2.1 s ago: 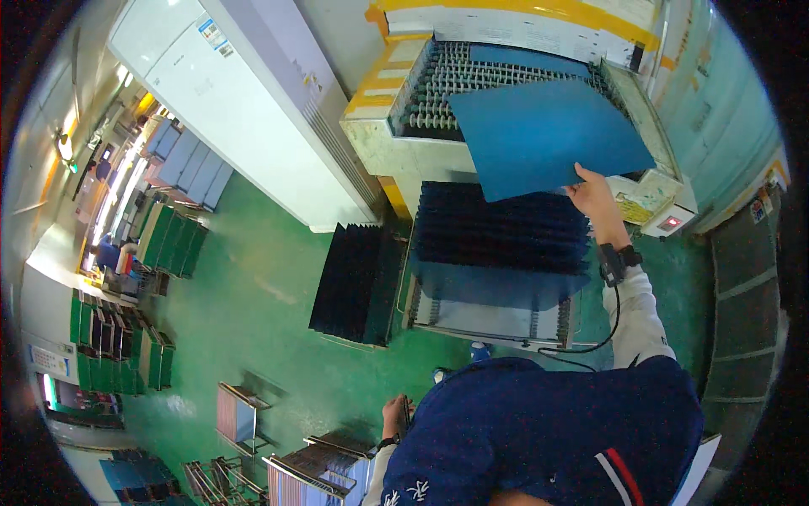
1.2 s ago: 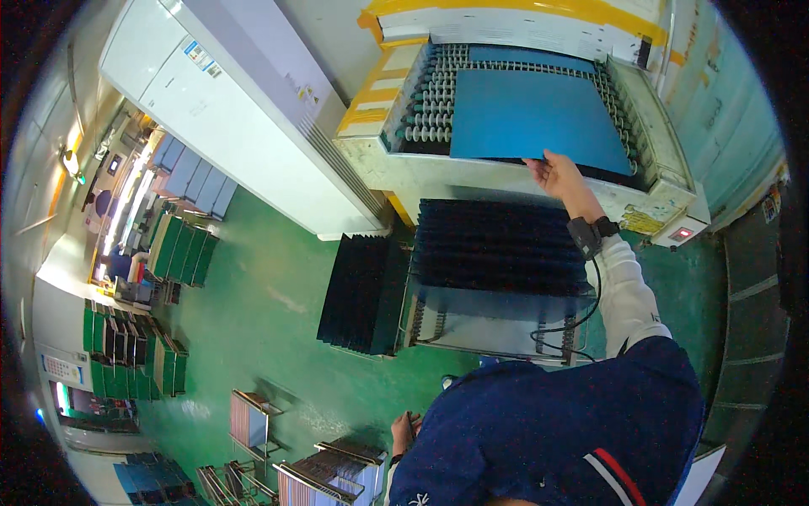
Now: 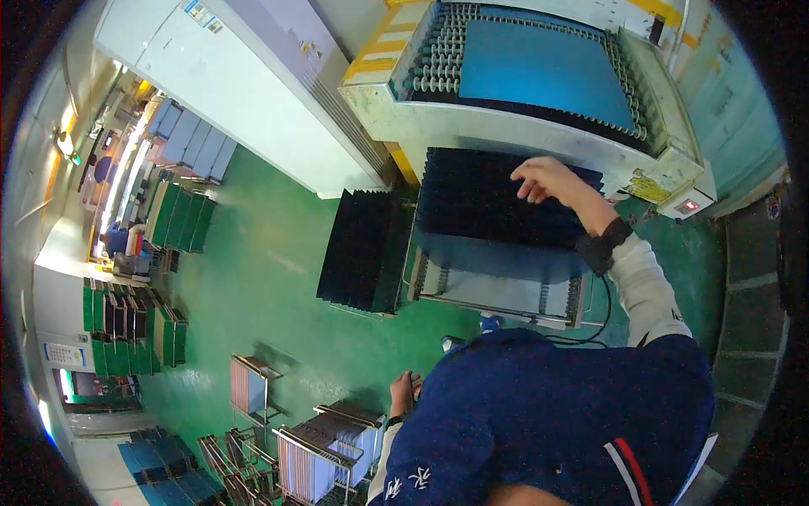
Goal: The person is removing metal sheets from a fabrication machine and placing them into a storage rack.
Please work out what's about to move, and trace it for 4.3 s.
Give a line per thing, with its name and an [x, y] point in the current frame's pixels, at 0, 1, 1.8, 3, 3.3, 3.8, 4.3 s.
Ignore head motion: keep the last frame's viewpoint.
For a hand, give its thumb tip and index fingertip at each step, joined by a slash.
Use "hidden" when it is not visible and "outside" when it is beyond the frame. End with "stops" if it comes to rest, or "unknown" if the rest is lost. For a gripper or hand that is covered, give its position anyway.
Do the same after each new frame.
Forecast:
right hand: [522, 171]/[518, 179] [508, 255]/[507, 247] [507, 258]/[512, 256] [512, 252]/[516, 247] stops

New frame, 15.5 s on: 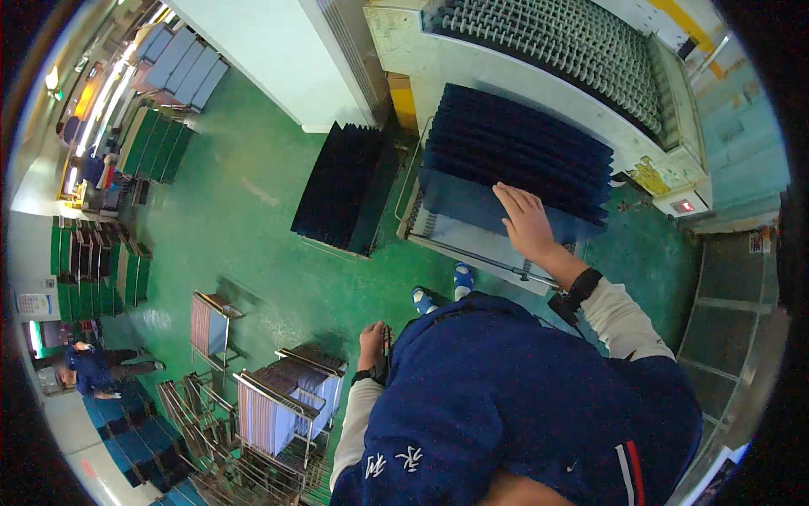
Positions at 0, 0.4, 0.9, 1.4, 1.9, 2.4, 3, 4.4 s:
blue metal sheet: [501, 211] [501, 211] [503, 207] [536, 113] [575, 46] [585, 5] stops
right hand: [509, 222]/[501, 190] [509, 222]/[498, 196] [515, 201]/[524, 198] [629, 119]/[626, 120] [599, 91]/[596, 90] [592, 50]/[585, 47] [557, 130]/[550, 136] [491, 215]/[487, 192]

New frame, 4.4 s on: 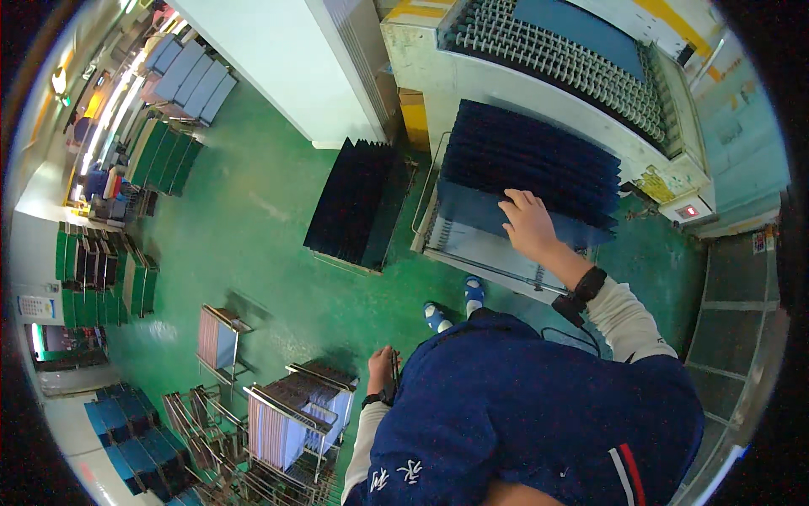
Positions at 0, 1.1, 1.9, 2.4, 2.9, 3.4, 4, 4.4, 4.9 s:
blue metal sheet: [517, 219] [541, 197] [585, 90] [591, 73] [597, 63] [598, 57] [606, 38] stops
left hand: [387, 347]/[393, 348] [391, 341]/[396, 341] [396, 323]/[401, 326] [401, 323]/[403, 325] [401, 323]/[402, 325] [401, 328]/[400, 331] [395, 334]/[399, 337] stops
right hand: [509, 227]/[505, 205] [552, 173]/[557, 174] [625, 147]/[627, 153] [601, 138]/[596, 139] [599, 130]/[595, 133] [600, 127]/[597, 130] [571, 140]/[561, 148] [530, 214]/[529, 201] [524, 223]/[524, 210]

